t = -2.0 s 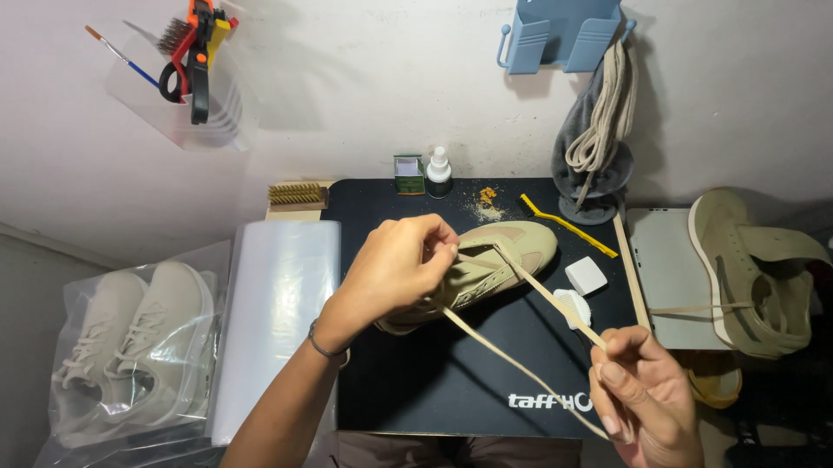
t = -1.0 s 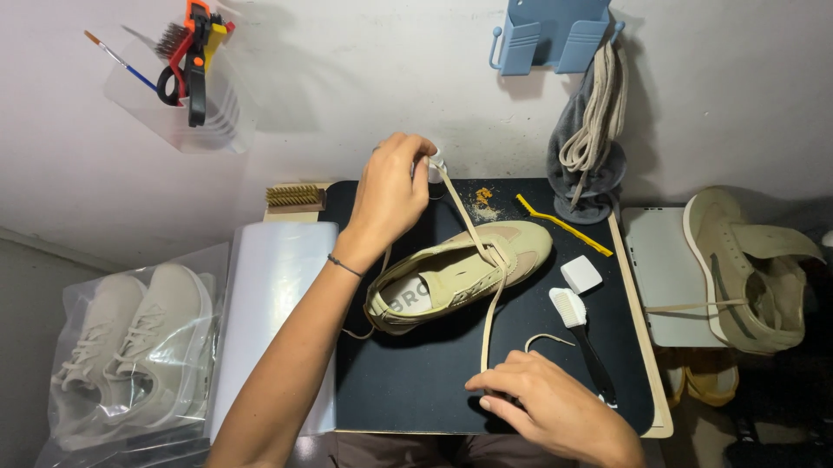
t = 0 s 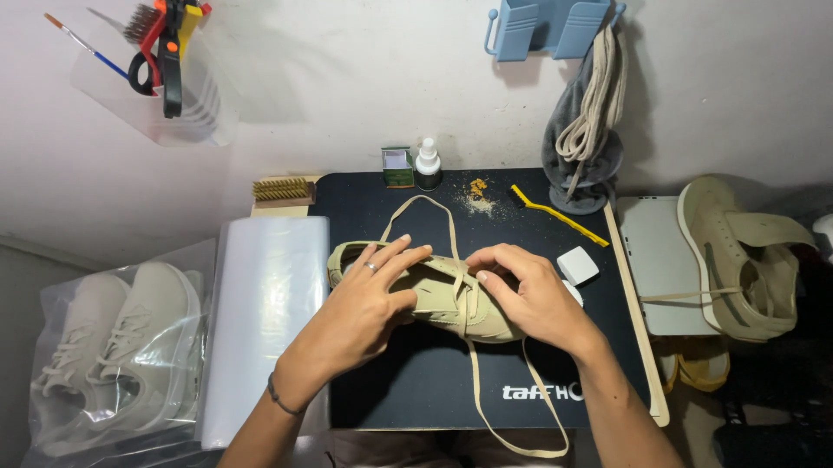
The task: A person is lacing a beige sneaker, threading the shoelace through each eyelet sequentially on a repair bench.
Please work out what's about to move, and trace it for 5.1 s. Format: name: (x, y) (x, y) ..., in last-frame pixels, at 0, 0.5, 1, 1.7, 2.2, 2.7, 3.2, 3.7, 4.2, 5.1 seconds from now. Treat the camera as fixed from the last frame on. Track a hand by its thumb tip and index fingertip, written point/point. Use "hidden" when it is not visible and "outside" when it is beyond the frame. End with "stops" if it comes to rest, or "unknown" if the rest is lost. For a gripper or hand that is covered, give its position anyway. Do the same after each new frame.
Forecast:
beige sneaker: (439, 291) (426, 290) (430, 292) (420, 292) (430, 312) (418, 303) stops
flat beige shoelace: (467, 299) (458, 304) (457, 295) (456, 300) (458, 299) (478, 314) (477, 308) (476, 303) (471, 294) (485, 296)
left hand: (409, 318)/(408, 312) (427, 304)/(430, 294) (455, 304)/(454, 308) (457, 284)/(452, 280) (461, 242)/(447, 236) (488, 324)/(458, 329) (485, 328)/(449, 338) (474, 327)/(450, 328) (459, 235)/(472, 261) (490, 320)/(465, 344)
right hand: (481, 272)/(466, 261) (466, 280)/(463, 285) (466, 234)/(458, 226) (453, 302)/(453, 300) (447, 339)/(456, 340) (492, 247)/(482, 266) (469, 286)/(464, 299) (491, 265)/(477, 274) (480, 303)/(471, 307) (478, 250)/(467, 262)

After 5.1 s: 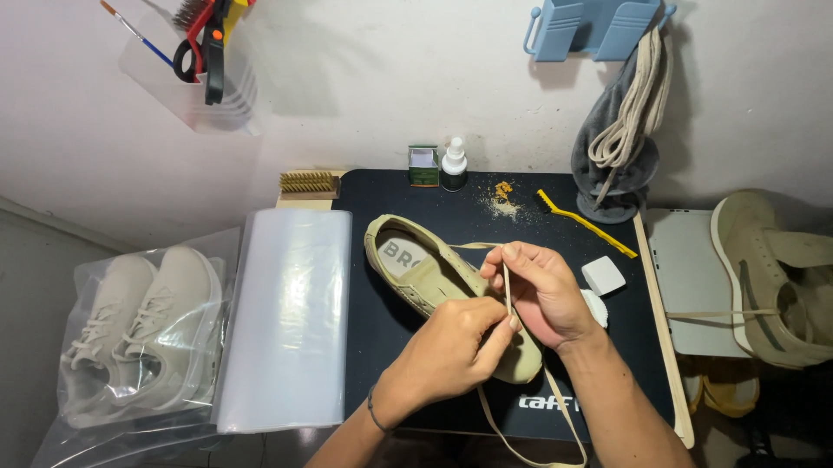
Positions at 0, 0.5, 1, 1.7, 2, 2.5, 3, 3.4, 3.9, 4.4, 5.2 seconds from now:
beige sneaker: (445, 292) (460, 304) (450, 301) (440, 301) (440, 301) (440, 301) (440, 301) (440, 301) (439, 305) stops
flat beige shoelace: (508, 299) (492, 303) (503, 306) (515, 302) (511, 309) (481, 295) (504, 273) (506, 279) (477, 327) (463, 328) (460, 339)
left hand: (513, 323)/(486, 345) (438, 267)/(462, 226) (409, 254)/(413, 254) (506, 243)/(504, 272) (508, 250)/(514, 246) (481, 206)/(495, 214) (512, 262)/(522, 272) (506, 279)/(517, 285) (454, 291)/(465, 276) (458, 282)/(461, 286) (457, 275)/(456, 283)
right hand: (502, 252)/(491, 263) (513, 242)/(497, 257) (521, 248)/(504, 264) (507, 252)/(496, 268) (486, 270)/(487, 295) (484, 376)/(497, 387) (530, 245)/(498, 245) (513, 245)/(501, 247) (482, 279)/(488, 274) (468, 301)/(475, 309) (469, 296)/(477, 308)

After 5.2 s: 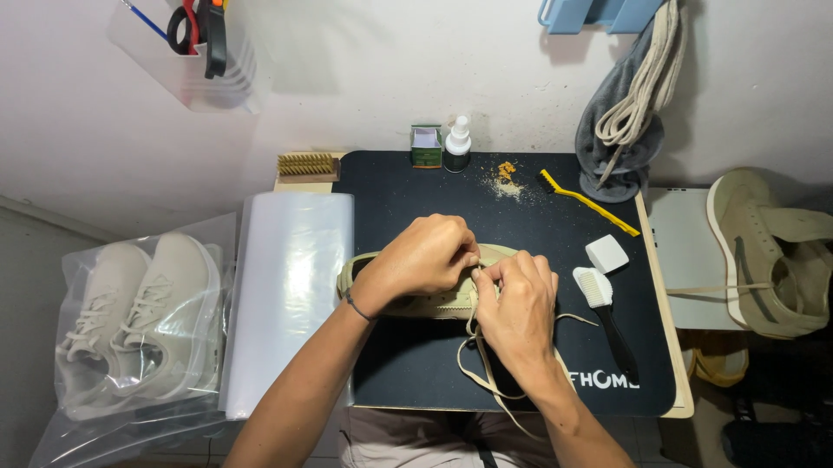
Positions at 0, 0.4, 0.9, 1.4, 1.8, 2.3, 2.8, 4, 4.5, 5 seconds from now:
flat beige shoelace: (472, 320) (475, 320) (486, 304) (489, 292) (484, 278) stops
left hand: (470, 256)/(468, 264) (480, 256)/(470, 263) (479, 222)/(475, 230) (478, 242)/(476, 248) (461, 195)/(463, 204) (477, 242)/(470, 250) (463, 198)/(464, 210) (485, 256)/(475, 262) (475, 254)/(470, 258) (476, 243)/(461, 252)
right hand: (480, 277)/(488, 289) (484, 274)/(492, 283) (482, 249)/(476, 245) (512, 175)/(502, 177) (473, 255)/(472, 254) (492, 198)/(486, 198) (473, 241)/(468, 244) (481, 224)/(478, 232) (487, 211)/(482, 220) (480, 269)/(480, 261)

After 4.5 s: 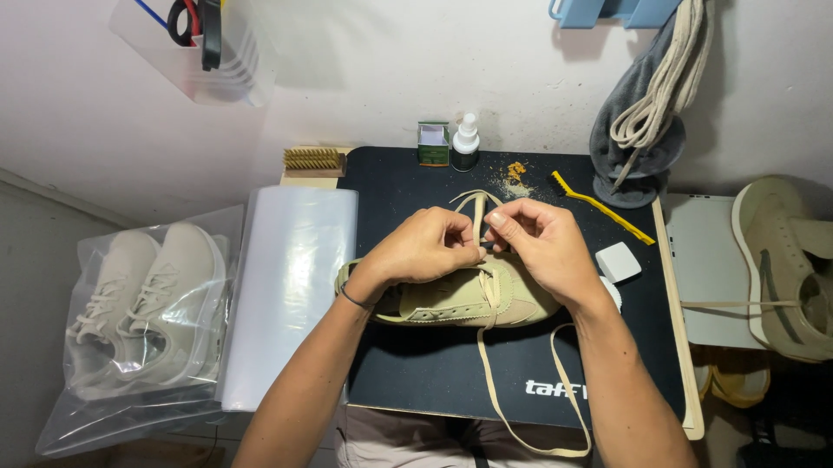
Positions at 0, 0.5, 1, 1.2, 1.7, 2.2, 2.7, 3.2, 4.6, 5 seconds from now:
left hand: (476, 257)/(471, 261) (479, 246)/(462, 255) (474, 235)/(456, 247) (476, 243)/(461, 251) (478, 250)/(463, 259) (473, 241)/(465, 248) (468, 266)/(470, 259) (468, 287)/(474, 267) (473, 287)/(481, 281) (466, 250)/(473, 249)
right hand: (490, 213)/(485, 223) (481, 273)/(482, 264) (495, 297)/(509, 295) (501, 284)/(517, 284) (501, 284)/(517, 281) (496, 286)/(493, 285) (505, 287)/(500, 287) (504, 295)/(486, 296) (511, 292)/(511, 293) (499, 271)/(494, 268)

